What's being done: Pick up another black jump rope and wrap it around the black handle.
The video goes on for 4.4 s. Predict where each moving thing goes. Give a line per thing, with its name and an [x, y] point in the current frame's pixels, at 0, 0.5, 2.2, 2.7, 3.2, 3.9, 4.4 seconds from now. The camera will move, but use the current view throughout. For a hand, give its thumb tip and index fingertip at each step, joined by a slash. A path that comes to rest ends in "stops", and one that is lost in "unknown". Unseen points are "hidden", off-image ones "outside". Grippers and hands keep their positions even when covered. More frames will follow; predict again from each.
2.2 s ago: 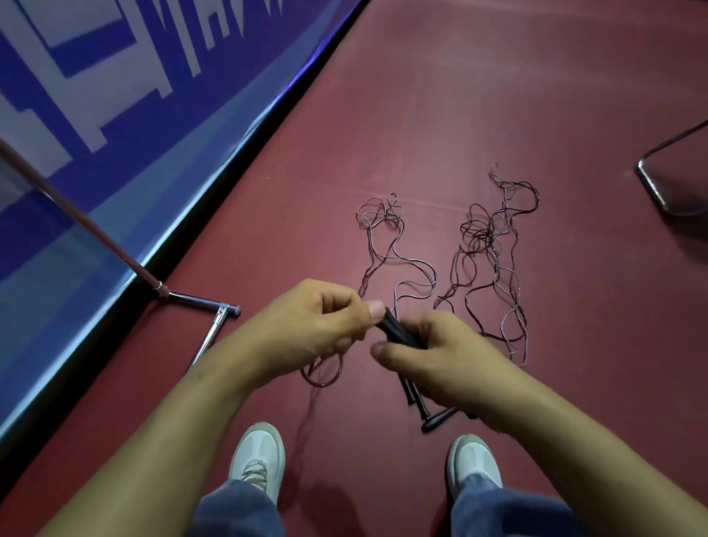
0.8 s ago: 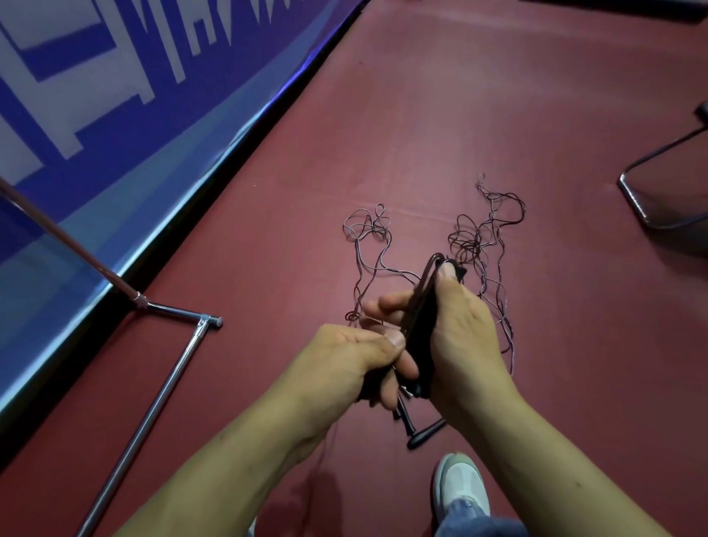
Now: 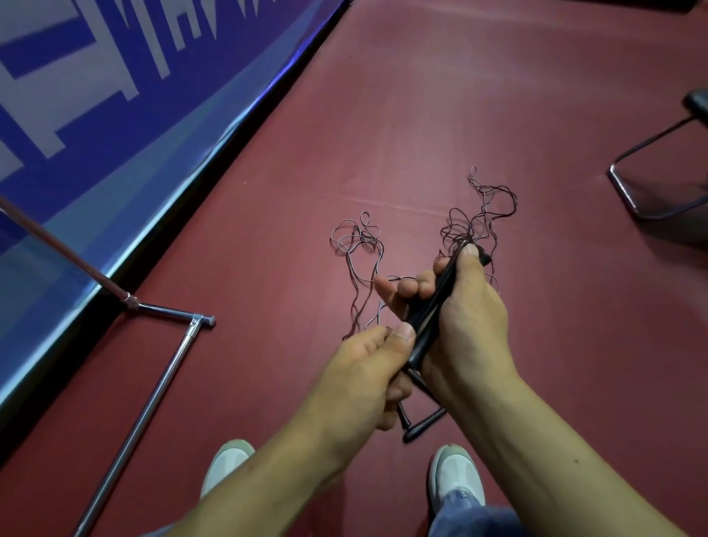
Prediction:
black jump rope with black handles: [435, 307] [402, 314] [367, 380] [365, 387] [330, 485] [350, 440] [370, 391]
left hand: [408, 321]/[405, 353] [359, 295]/[364, 340] [331, 348]/[323, 392] [326, 371]/[322, 394] [298, 445]/[293, 457] [326, 407]/[305, 430] [352, 372]/[355, 423]
right hand: [461, 246]/[435, 269] [427, 271]/[386, 286] [348, 398]/[385, 387] [351, 405]/[384, 384] [372, 392]/[407, 369] [347, 432]/[367, 438] [375, 392]/[388, 398]

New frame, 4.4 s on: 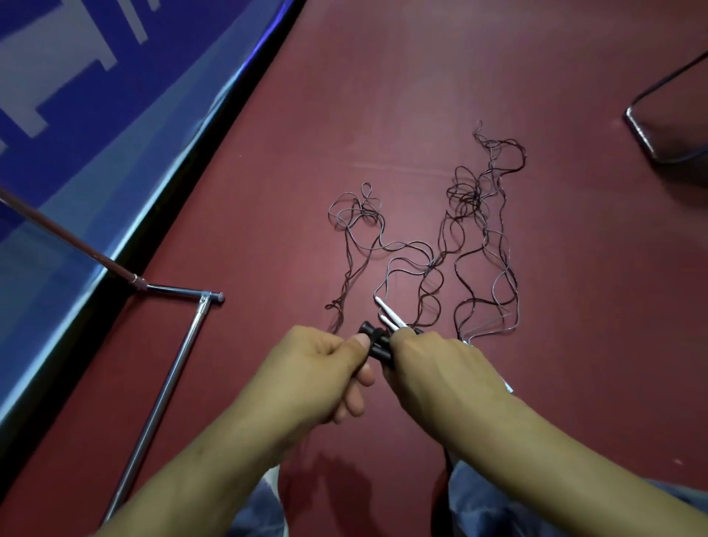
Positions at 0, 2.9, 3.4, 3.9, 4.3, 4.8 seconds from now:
black jump rope with black handles: [383, 348] [393, 317] [392, 325] [391, 332] [372, 309] [378, 297]
left hand: [362, 329]/[369, 379] [361, 322]/[367, 310] unknown

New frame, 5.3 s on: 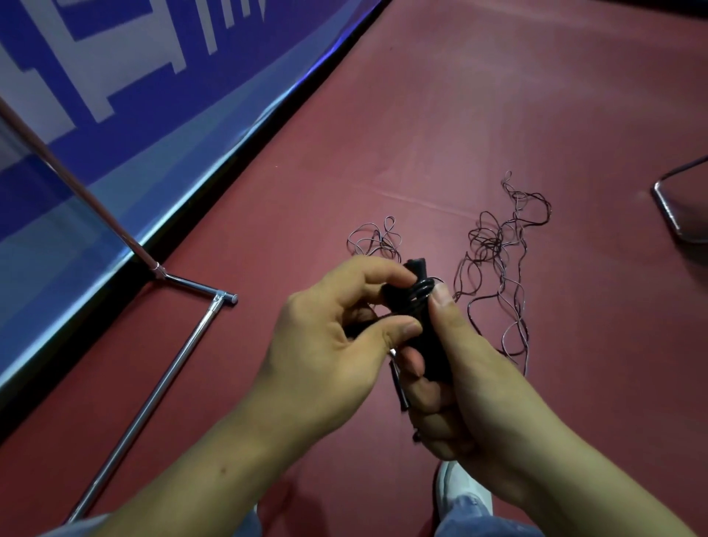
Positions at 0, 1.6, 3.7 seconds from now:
black jump rope with black handles: [428, 334] [428, 351] [423, 347]
left hand: [412, 325]/[421, 280] [425, 317]/[439, 260] [419, 310]/[419, 261]
right hand: [440, 283]/[418, 370] [428, 291]/[418, 389] [400, 288]/[371, 363]

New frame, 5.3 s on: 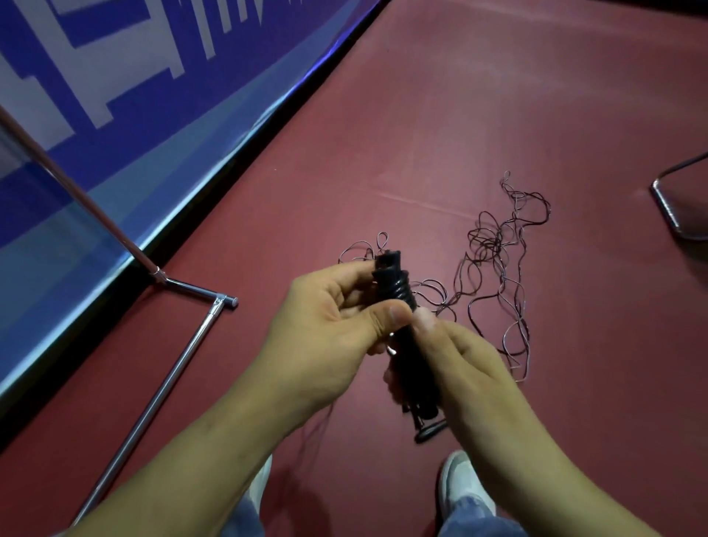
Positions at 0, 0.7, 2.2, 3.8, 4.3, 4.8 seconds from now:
black jump rope with black handles: [407, 341] [429, 328] [434, 330] [427, 313] [430, 322] [392, 325]
left hand: [409, 307]/[411, 271] [412, 319]/[426, 296] [417, 323]/[424, 303] [435, 330]/[404, 330] [442, 345]/[455, 280] [413, 304]/[394, 301]
right hand: [418, 307]/[378, 352] [421, 298]/[413, 366] [458, 292]/[429, 371] [447, 286]/[422, 358] unknown

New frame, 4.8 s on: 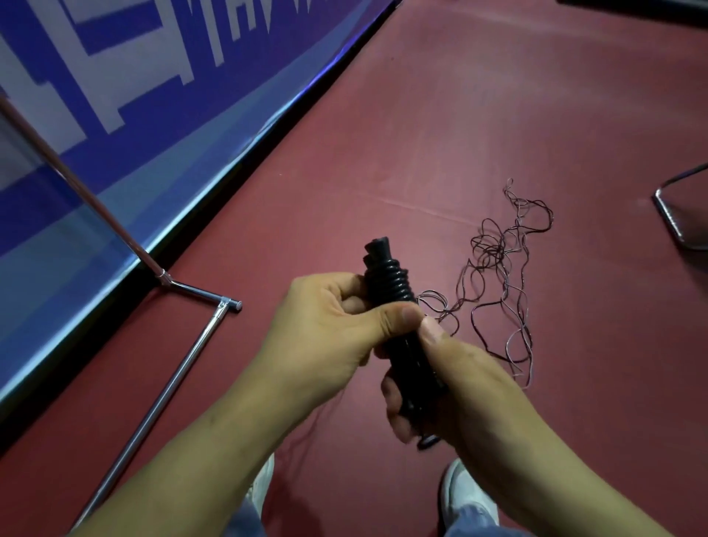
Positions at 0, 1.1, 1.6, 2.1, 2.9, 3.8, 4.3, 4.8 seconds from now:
black jump rope with black handles: [403, 332] [418, 336] [445, 325] [425, 330] [430, 334] [442, 323] [444, 317] [421, 324]
left hand: [424, 312]/[404, 308] [435, 325]/[412, 320] [443, 335]/[455, 320] [427, 330]/[431, 328] [432, 346]/[422, 346] [443, 334]/[437, 326] [449, 335]/[444, 317] [445, 333]/[423, 324]
right hand: [421, 320]/[371, 365] [425, 305]/[379, 364] [464, 283]/[429, 389] [438, 306]/[402, 373] [452, 298]/[418, 387] [469, 289]/[450, 383] [459, 292]/[454, 374] [445, 290]/[421, 377]

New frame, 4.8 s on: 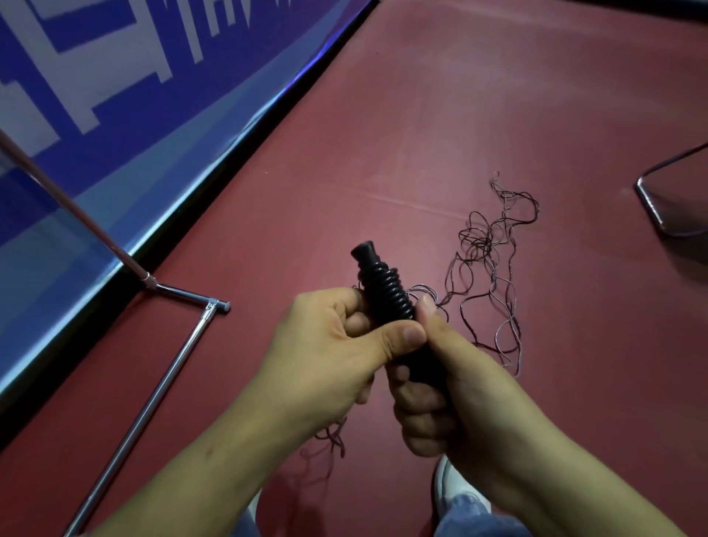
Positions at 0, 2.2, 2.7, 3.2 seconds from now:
black jump rope with black handles: [400, 318] hidden [417, 309] [388, 314]

